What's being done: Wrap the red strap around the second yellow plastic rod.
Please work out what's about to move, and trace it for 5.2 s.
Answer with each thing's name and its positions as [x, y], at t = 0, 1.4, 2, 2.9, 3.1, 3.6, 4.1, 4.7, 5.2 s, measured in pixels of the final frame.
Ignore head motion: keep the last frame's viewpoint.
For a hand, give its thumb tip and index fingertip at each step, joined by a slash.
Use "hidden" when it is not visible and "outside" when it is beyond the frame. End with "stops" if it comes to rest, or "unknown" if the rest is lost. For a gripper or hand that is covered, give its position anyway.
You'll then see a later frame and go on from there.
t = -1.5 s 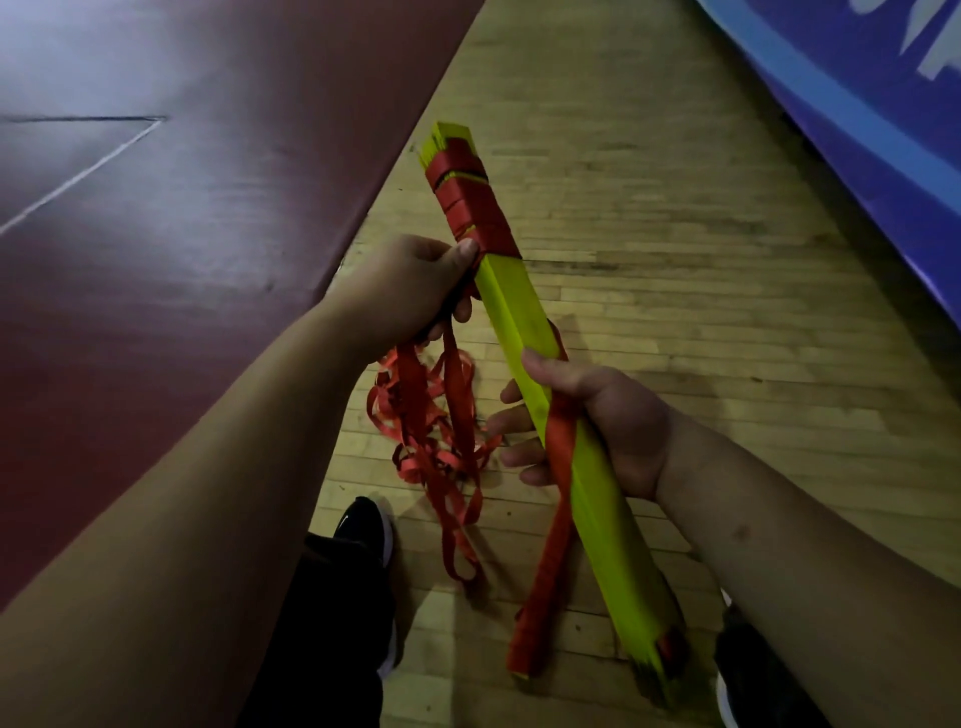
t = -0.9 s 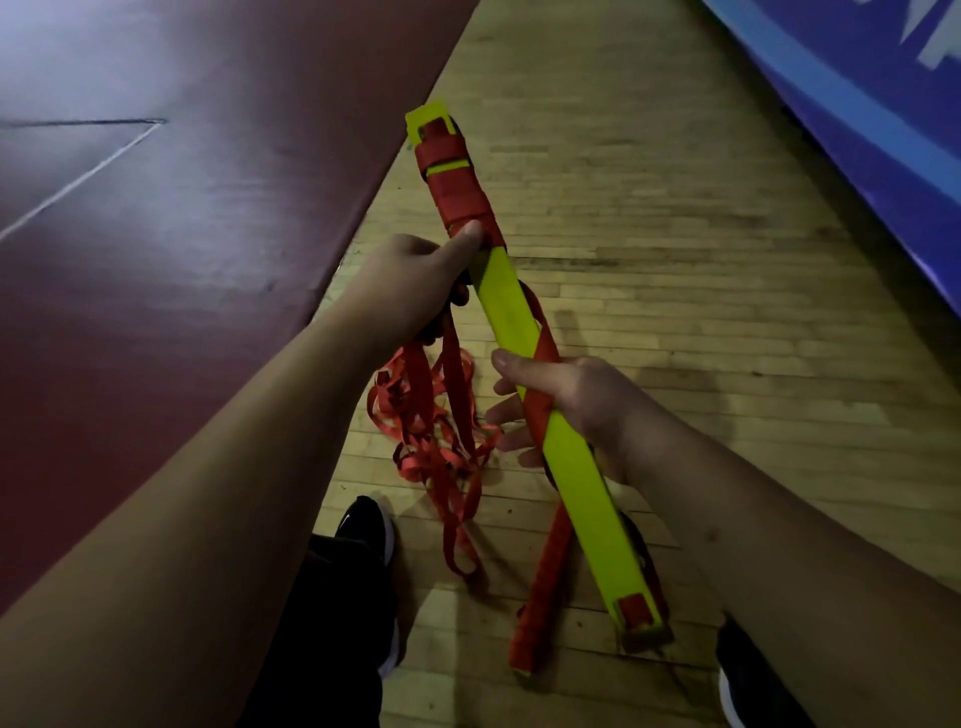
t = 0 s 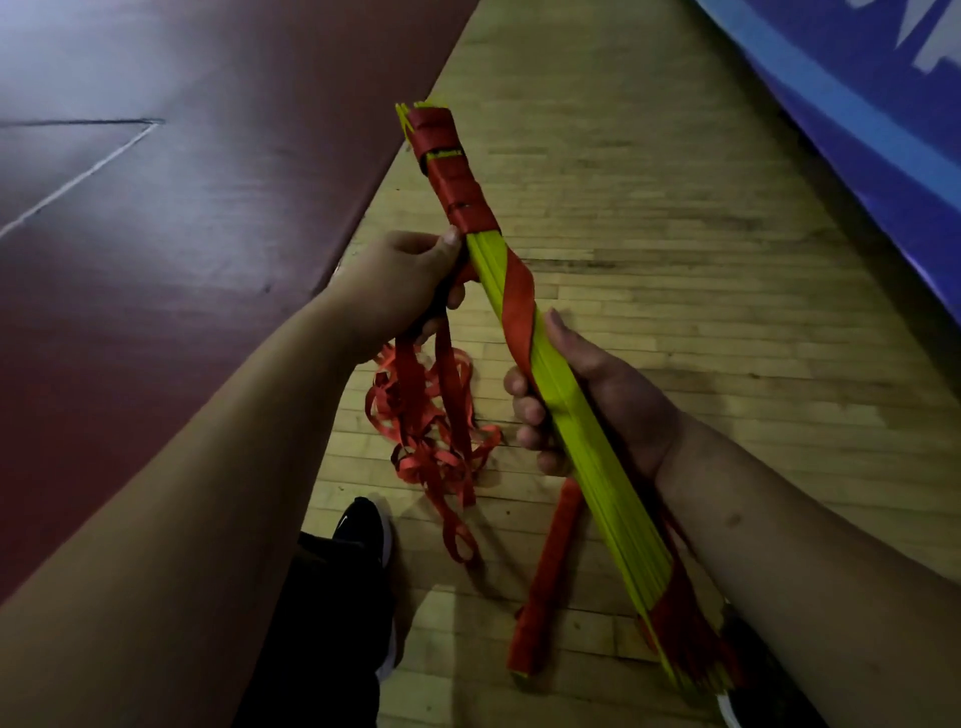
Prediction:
yellow plastic rod (stacked slats): [544, 368] [534, 346] [529, 372] [524, 358] [528, 347] [526, 337] [517, 343] [519, 362] [539, 368]
long red strap: [431, 393] [430, 383] [420, 399] [423, 388] [428, 384] [426, 383] [417, 388] [417, 409] [418, 391]
left hand: [456, 233]/[467, 283] [453, 187]/[467, 263] [444, 243]/[455, 305] [458, 207]/[464, 266] [455, 189]/[472, 270] [484, 206]/[465, 266] [478, 213]/[461, 280] [482, 259]/[462, 320] [489, 227]/[488, 282]
right hand: [540, 312]/[511, 392] [537, 334]/[467, 403] [497, 362]/[495, 409] [532, 305]/[484, 401] [537, 312]/[476, 387] [520, 317]/[465, 388] [507, 337]/[474, 388] [489, 363]/[509, 396] [523, 306]/[502, 405]

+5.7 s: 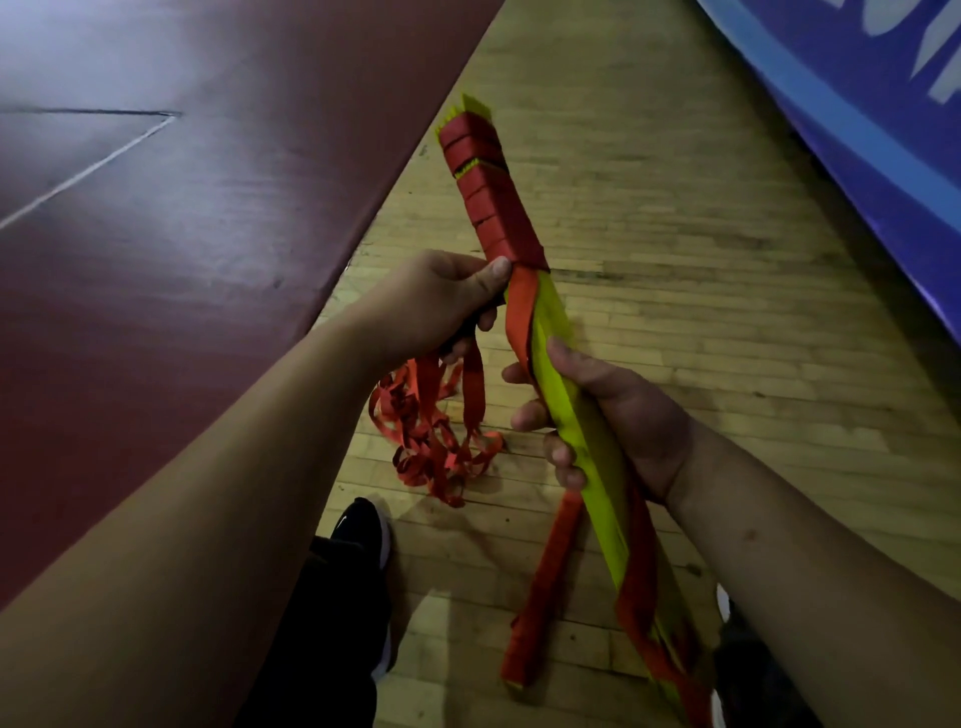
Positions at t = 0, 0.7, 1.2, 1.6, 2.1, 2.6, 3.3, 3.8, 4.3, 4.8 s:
yellow plastic rod (stacked slats): [563, 383] [551, 389] [548, 382] [566, 365] [563, 362] [557, 378] [532, 415] [557, 365] [548, 373] [538, 369]
long red strap: [435, 402] [438, 414] [455, 413] [459, 393] [450, 391] [434, 401] [440, 427] [439, 395] [431, 399] [430, 404]
left hand: [507, 261]/[498, 315] [495, 302]/[492, 339] [540, 280]/[501, 324] [524, 229]/[501, 281] [503, 237]/[503, 300] [496, 270]/[491, 317] [519, 305]/[485, 368] [513, 221]/[510, 292] [506, 253]/[492, 315] [494, 274]/[474, 329]
right hand: [543, 344]/[501, 382] [508, 371]/[524, 392] [509, 366]/[525, 391] [573, 306]/[485, 409] [565, 333]/[501, 369] [525, 363]/[502, 386] [488, 411]/[507, 417] [551, 341]/[470, 404] [532, 369]/[496, 387] [499, 390]/[495, 396]

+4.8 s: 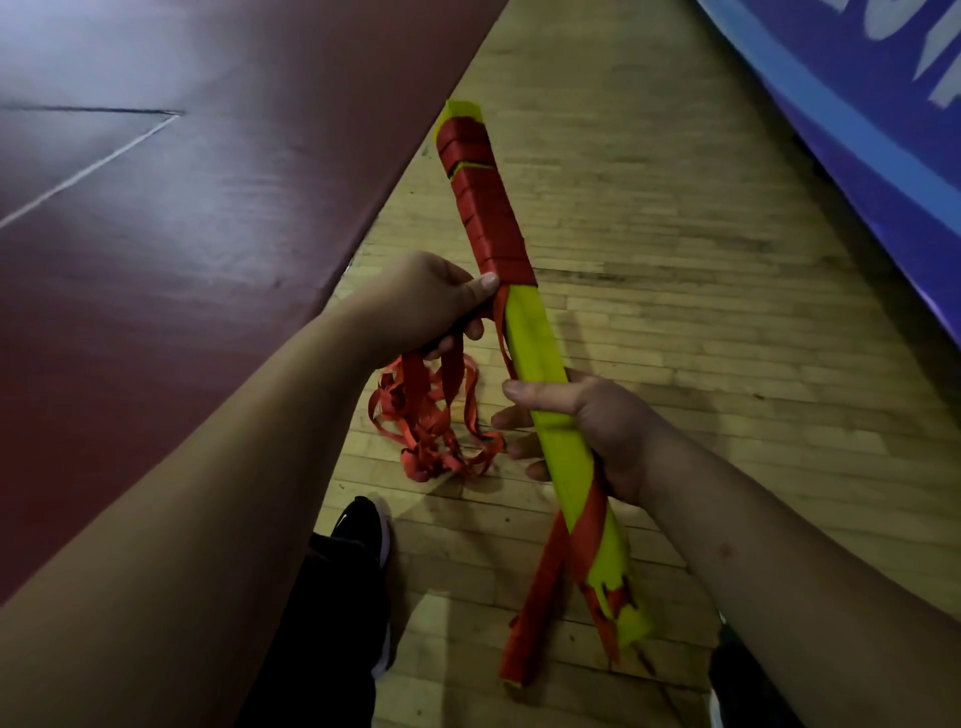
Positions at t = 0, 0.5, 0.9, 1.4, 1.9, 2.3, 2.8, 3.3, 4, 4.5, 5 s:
yellow plastic rod (stacked slats): [541, 368] [534, 345] [542, 337] [534, 314] [536, 341] [526, 352] [543, 318] [543, 330] [535, 345] [539, 333] [549, 357]
long red strap: [432, 402] [440, 402] [444, 392] [445, 379] [433, 404] [429, 407] [441, 386] [440, 392] [440, 405] [444, 387] [437, 403]
left hand: [497, 273]/[476, 327] [512, 277]/[484, 329] [492, 247]/[492, 282] [482, 215]/[485, 263] [484, 262]/[483, 316] [509, 264]/[485, 335] [501, 209]/[500, 283] [491, 212]/[493, 296] [499, 257]/[481, 329] [506, 223]/[490, 289] [505, 259]/[490, 324]
right hand: [502, 388]/[498, 394] [499, 402]/[514, 411] [555, 327]/[499, 419] [538, 339]/[488, 398] [517, 366]/[507, 406] [501, 381]/[523, 406] [571, 302]/[507, 390] [525, 365]/[480, 372] [517, 384]/[531, 373] [531, 302]/[488, 397] [529, 335]/[488, 378]

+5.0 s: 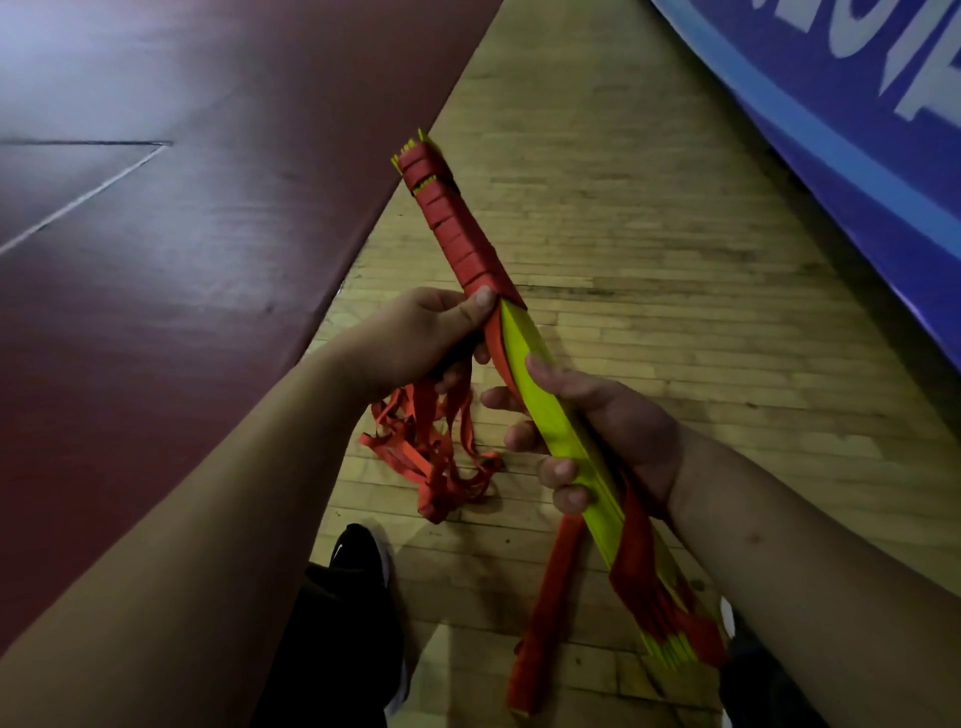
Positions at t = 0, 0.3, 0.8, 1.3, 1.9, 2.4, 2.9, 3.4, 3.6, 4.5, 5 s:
yellow plastic rod (stacked slats): [541, 383] [546, 378] [546, 365] [540, 365] [515, 362] [530, 341] [526, 348] [526, 367] [528, 369] [628, 432] [620, 438]
long red strap: [431, 432] [436, 433] [444, 423] [438, 436] [444, 438] [447, 423] [440, 428] [439, 440] [443, 444] [494, 487] [494, 493]
left hand: [493, 288]/[482, 351] [499, 297]/[480, 354] [501, 294]/[489, 340] [508, 303]/[501, 349] [523, 297]/[484, 352] [516, 266]/[502, 321] [500, 286]/[487, 341] [496, 314]/[486, 358] [505, 312]/[494, 361] [614, 407]/[582, 437] [617, 420]/[603, 450]
right hand: [520, 363]/[481, 406] [516, 381]/[515, 421] [511, 374]/[523, 407] [510, 380]/[527, 399] [490, 392]/[510, 410] [537, 370]/[484, 436] [513, 389]/[492, 417] [503, 396]/[522, 411] [501, 397]/[521, 414] [656, 265]/[604, 267] [618, 296]/[613, 300]

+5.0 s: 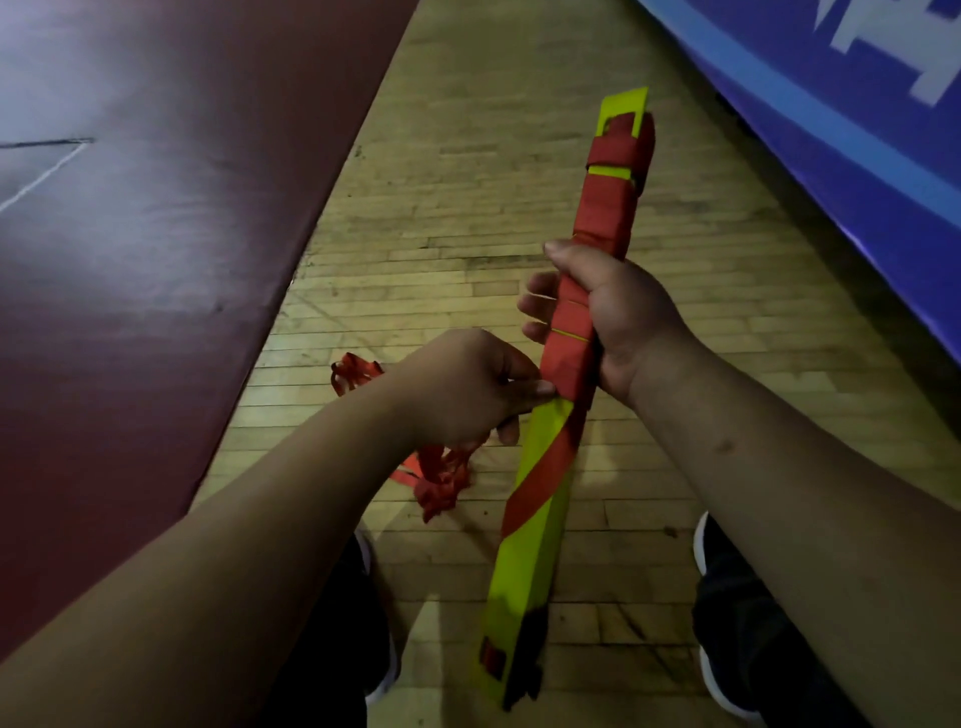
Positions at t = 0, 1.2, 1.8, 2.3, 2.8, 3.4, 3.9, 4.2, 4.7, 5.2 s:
yellow plastic rod (stacked slats): [559, 398] [581, 401] [572, 412] [551, 426] [565, 407] [565, 416] [551, 413] [554, 417] [588, 395] [591, 403]
long red strap: [435, 468] [459, 472] [450, 482] [445, 498] [449, 475] [441, 489] [375, 414] [452, 474] [477, 483] [489, 478]
left hand: [553, 380]/[542, 412] [577, 407]/[573, 416] [550, 412]/[551, 419] [570, 430]/[518, 454] [557, 408]/[501, 430] [544, 397]/[530, 435] [573, 442]/[526, 444] [571, 407]/[525, 429] [590, 399]/[549, 421] [592, 399]/[575, 429]
right hand: [544, 253]/[541, 258] [641, 174]/[558, 209] [558, 222]/[544, 254] [547, 237]/[537, 266] [627, 194]/[542, 217] [584, 207]/[560, 246] [567, 223]/[559, 263] [583, 210]/[553, 241] [608, 204]/[577, 206] [597, 233]/[583, 230]

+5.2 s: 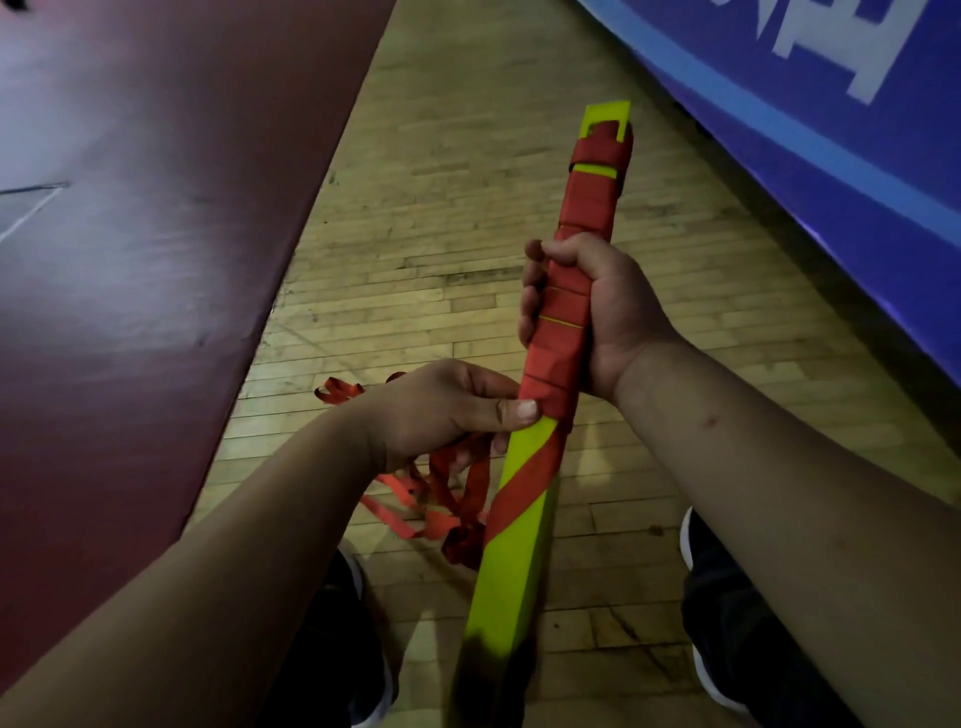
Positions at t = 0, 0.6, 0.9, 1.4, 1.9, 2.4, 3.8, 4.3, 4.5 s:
yellow plastic rod (stacked slats): [542, 413] [535, 432] [534, 429] [515, 408] [533, 414] [523, 430] [561, 377] [567, 366] [581, 369]
long red strap: [446, 492] [432, 500] [430, 509] [420, 481] [422, 497] [417, 497] [393, 422] [362, 415] [364, 427]
left hand: [541, 409]/[525, 439] [526, 419]/[513, 444] [531, 428]/[516, 451] [523, 404]/[504, 428] [522, 425]/[507, 453] [506, 413]/[487, 460] [392, 439]/[395, 431] [366, 325]/[385, 412] [387, 387]/[381, 386]
right hand: [537, 252]/[524, 250] [529, 287]/[523, 291] [527, 264]/[527, 290] [558, 218]/[493, 242] [532, 238]/[494, 245] [509, 259]/[503, 279] [505, 313]/[508, 328] [519, 311]/[529, 317] [532, 314]/[544, 317]

